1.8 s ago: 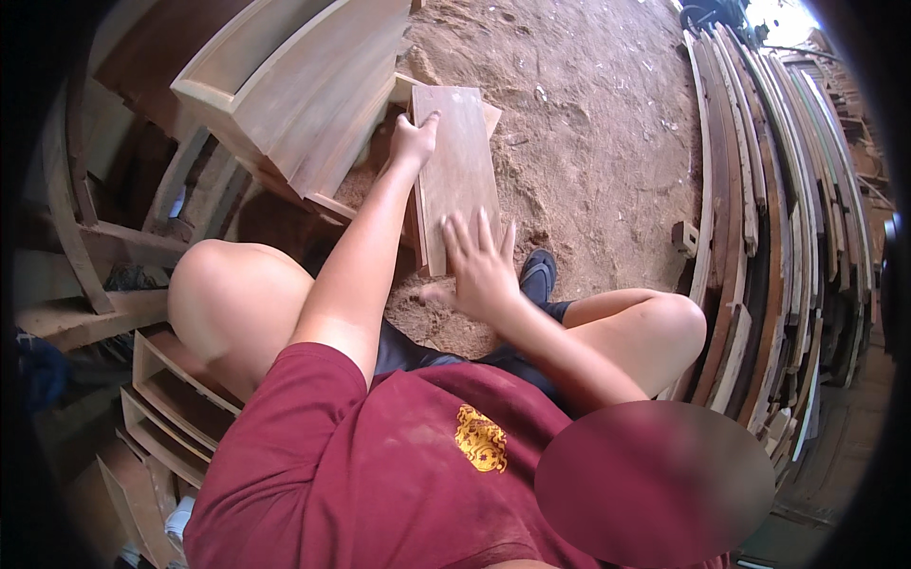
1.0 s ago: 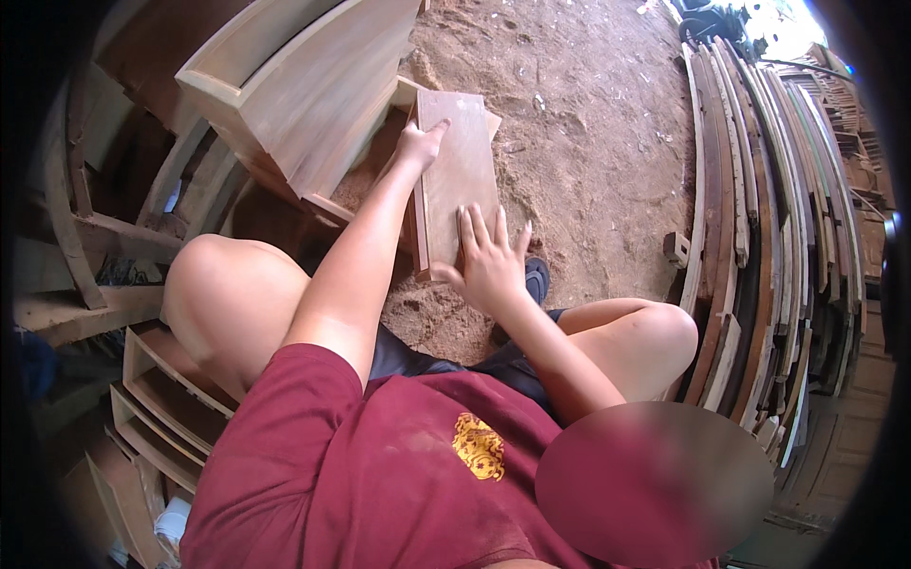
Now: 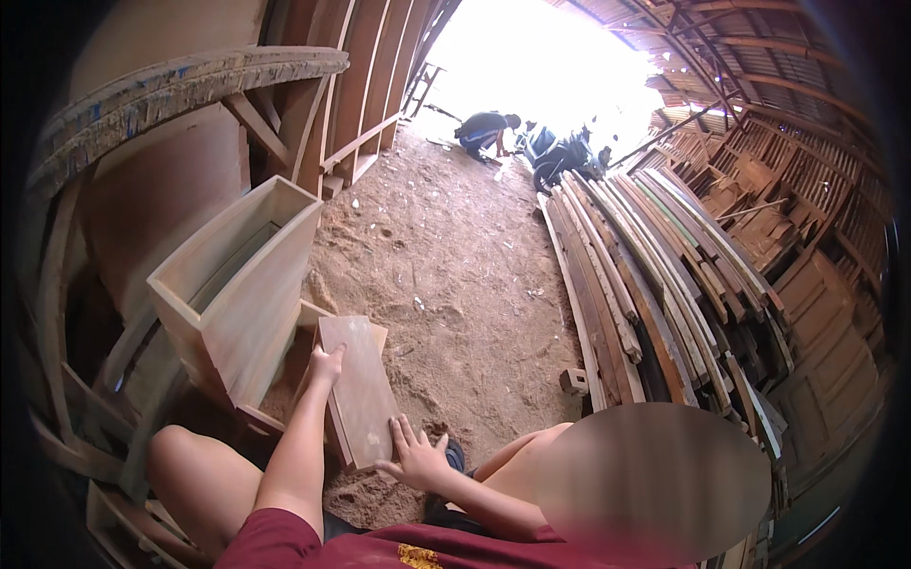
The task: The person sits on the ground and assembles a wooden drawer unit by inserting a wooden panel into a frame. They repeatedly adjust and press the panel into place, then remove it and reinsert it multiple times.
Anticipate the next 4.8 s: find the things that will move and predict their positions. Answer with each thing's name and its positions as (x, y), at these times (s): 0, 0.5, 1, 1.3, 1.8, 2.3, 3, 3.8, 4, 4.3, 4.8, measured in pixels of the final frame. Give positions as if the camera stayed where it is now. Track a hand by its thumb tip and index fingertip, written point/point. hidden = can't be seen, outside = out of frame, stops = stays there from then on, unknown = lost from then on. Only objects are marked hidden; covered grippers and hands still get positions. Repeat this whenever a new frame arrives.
small wooden drawer frame: (357, 390) (356, 386) (353, 385) (357, 387) (362, 387) (362, 386) (364, 389) (357, 389) (348, 393) (346, 390) (331, 392)
piece of sandpaper: hidden hidden hidden hidden hidden hidden hidden hidden (382, 391) (397, 369) (427, 326)
left hand: (345, 343)/(329, 344) (342, 342)/(327, 343) (340, 339)/(325, 340) (343, 342)/(328, 342) (345, 341)/(332, 341) (345, 341)/(331, 341) (339, 336)/(326, 342) (337, 337)/(311, 329) (355, 348)/(324, 324) (390, 388)/(342, 352) (371, 405)/(337, 354)
right hand: (375, 464)/(396, 418) (372, 473)/(388, 418) (368, 470)/(381, 418) (357, 487)/(364, 428) (352, 480)/(358, 413) (350, 470)/(355, 402) (362, 496)/(366, 431) (374, 401)/(365, 374) (401, 404)/(387, 395) (424, 357)/(432, 354) (434, 332)/(437, 332)

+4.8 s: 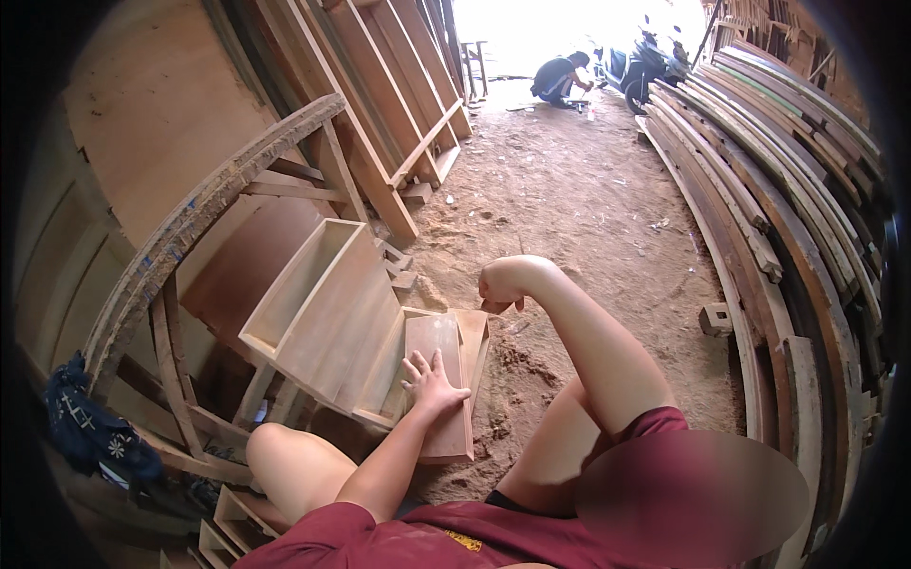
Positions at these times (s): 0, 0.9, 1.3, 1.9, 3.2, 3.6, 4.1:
small wooden drawer frame: (438, 385) (422, 386) (417, 371) (434, 366) stops
piece of sandpaper: (492, 306) (538, 297) (536, 299) (533, 300) (541, 299) stops
left hand: (470, 392)/(433, 350) (421, 387)/(396, 349) (393, 364)/(383, 343) (422, 363)/(408, 354) (770, 478)/(776, 450) unknown
right hand: (499, 310)/(508, 308) (547, 291)/(551, 297) (547, 289)/(546, 297) (543, 296)/(547, 299) (550, 294)/(544, 297) stops

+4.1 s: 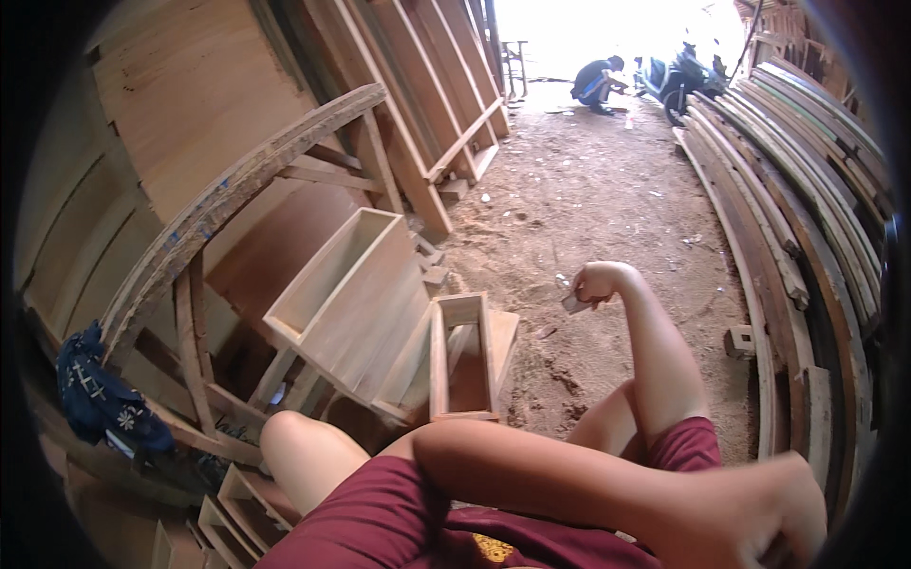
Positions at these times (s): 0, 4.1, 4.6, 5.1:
piece of sandpaper: (574, 302) (588, 310) (590, 310) (568, 282)
right hand: (587, 298)/(580, 302) (597, 307)/(592, 308) (593, 309)/(596, 312) (571, 283)/(560, 279)

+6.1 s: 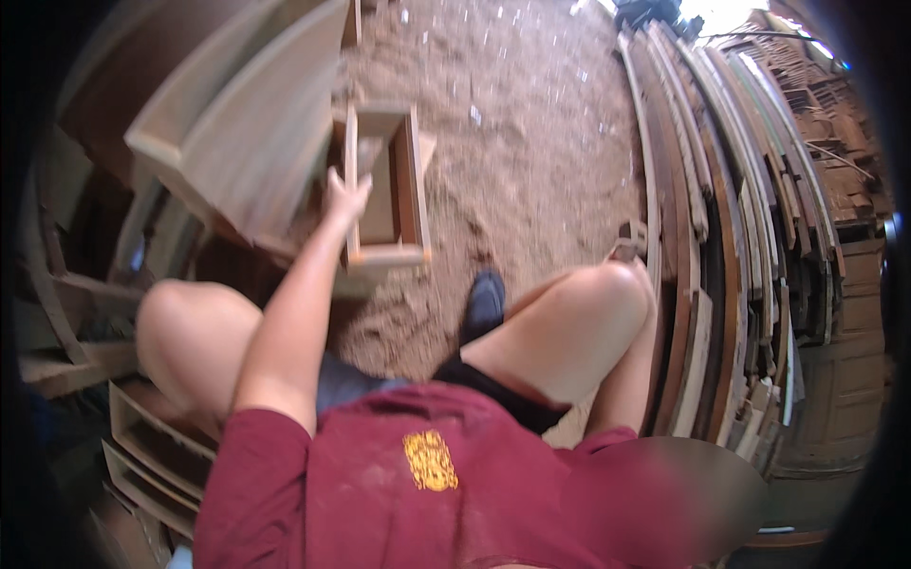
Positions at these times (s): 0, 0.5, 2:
small wooden drawer frame: (386, 188) (388, 186) (386, 213)
piece of sandpaper: (623, 253) (626, 272) (427, 218)
left hand: (370, 179)/(328, 167) (372, 180)/(341, 172) (364, 208)/(333, 190)
right hand: (613, 253)/(608, 252) (621, 277)/(617, 281) (427, 201)/(425, 208)

